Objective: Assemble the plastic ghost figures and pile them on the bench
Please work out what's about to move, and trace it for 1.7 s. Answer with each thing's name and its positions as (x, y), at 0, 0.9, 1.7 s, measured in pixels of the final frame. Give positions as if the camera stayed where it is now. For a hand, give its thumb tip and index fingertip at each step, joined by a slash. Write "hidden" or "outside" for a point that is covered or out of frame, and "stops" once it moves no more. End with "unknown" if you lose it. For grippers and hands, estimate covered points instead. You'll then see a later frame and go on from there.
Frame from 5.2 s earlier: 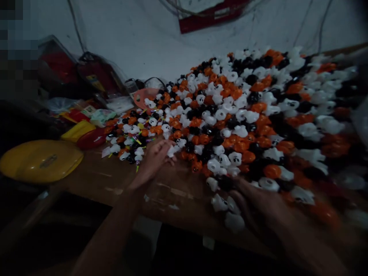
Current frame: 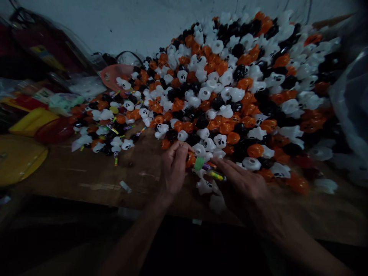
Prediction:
orange plastic pumpkin shell: hidden (172, 144) (179, 158)
toy stick with black top and yellow tip: hidden (247, 169) (212, 175)
right hand: (222, 179)/(213, 161) (240, 172)/(233, 165) (208, 174)/(213, 173)

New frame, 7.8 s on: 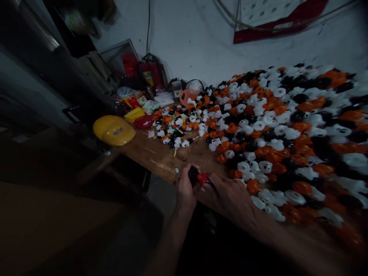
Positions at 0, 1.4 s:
toy stick with red top: (202, 179) (207, 171)
left hand: (190, 165)/(197, 170) (196, 160)/(201, 167)
right hand: (208, 184)/(210, 186) (216, 179)/(207, 170)

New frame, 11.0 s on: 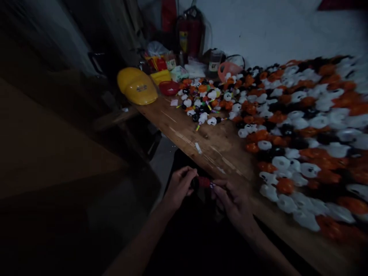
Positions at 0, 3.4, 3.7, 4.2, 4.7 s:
toy stick with orange top: hidden hidden (251, 167) (312, 174) (267, 169)
orange plastic pumpkin shell: hidden (253, 144) (253, 144) (255, 143) (235, 148)
left hand: (197, 170)/(197, 177) (246, 144)/(247, 145) (235, 166)/(236, 163) (256, 151)/(256, 144) (239, 140)/(241, 144)

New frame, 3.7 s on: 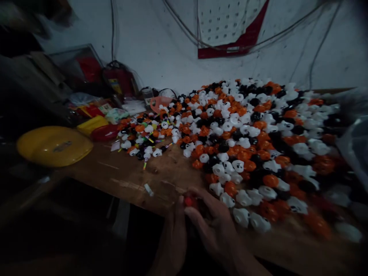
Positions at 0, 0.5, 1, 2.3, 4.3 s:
toy stick with orange top: (189, 202) (236, 182) (210, 190) (203, 222) hidden
orange plastic pumpkin shell: (197, 164) (198, 164) (186, 175) (195, 213) hidden
left hand: (183, 202)/(188, 194) (200, 173)/(198, 164) (184, 167)/(189, 168) (182, 197)/(198, 209) (188, 179)/(188, 177)
right hand: (190, 210)/(190, 194) (231, 200)/(224, 193) (216, 201)/(213, 202) (210, 232)/(211, 235) unknown

